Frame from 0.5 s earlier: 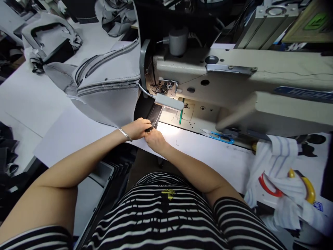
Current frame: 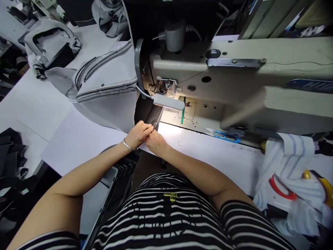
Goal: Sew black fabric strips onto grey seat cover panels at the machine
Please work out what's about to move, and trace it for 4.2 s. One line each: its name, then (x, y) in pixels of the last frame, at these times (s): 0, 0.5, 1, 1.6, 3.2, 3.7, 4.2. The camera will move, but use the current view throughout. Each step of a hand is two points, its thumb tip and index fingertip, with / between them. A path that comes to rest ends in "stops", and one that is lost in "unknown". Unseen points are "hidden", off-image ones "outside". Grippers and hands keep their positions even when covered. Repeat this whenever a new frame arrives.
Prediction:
grey and black seat cover: (110, 87) (112, 84) (112, 83) (111, 83) (120, 83) (129, 94) (136, 103)
left hand: (150, 130)/(154, 128) (155, 124)/(158, 124) (154, 124)/(157, 125) (156, 120)/(156, 121) (155, 116)/(159, 115) unknown
right hand: (146, 140)/(144, 135) (150, 131)/(148, 131) (146, 135)/(145, 131) (143, 135)/(147, 127) (151, 134)/(154, 129) outside outside

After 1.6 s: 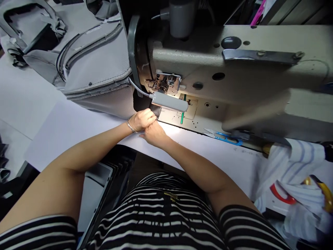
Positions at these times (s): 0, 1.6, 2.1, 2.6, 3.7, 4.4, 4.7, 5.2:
grey and black seat cover: (101, 75) (112, 76) (123, 89) (132, 99) (88, 62) (96, 63) (99, 63) (100, 68)
curved grey and black fabric strip: hidden outside outside outside (112, 162) (124, 110) (132, 108) (131, 108)
left hand: (154, 119)/(154, 120) (153, 115)/(157, 113) unknown
right hand: (139, 135)/(144, 126) (148, 135)/(151, 129) outside outside (144, 156)/(145, 153) (143, 128)/(144, 120) (143, 133)/(146, 125) (143, 133)/(144, 124)

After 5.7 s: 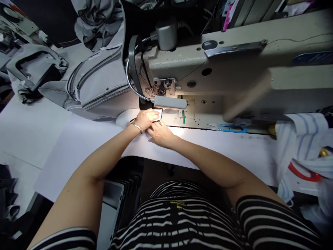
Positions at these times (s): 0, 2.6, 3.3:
left hand: (156, 117)/(158, 119) (158, 110)/(158, 111) unknown
right hand: (148, 139)/(148, 131) (149, 129)/(151, 123) (149, 128)/(150, 121)

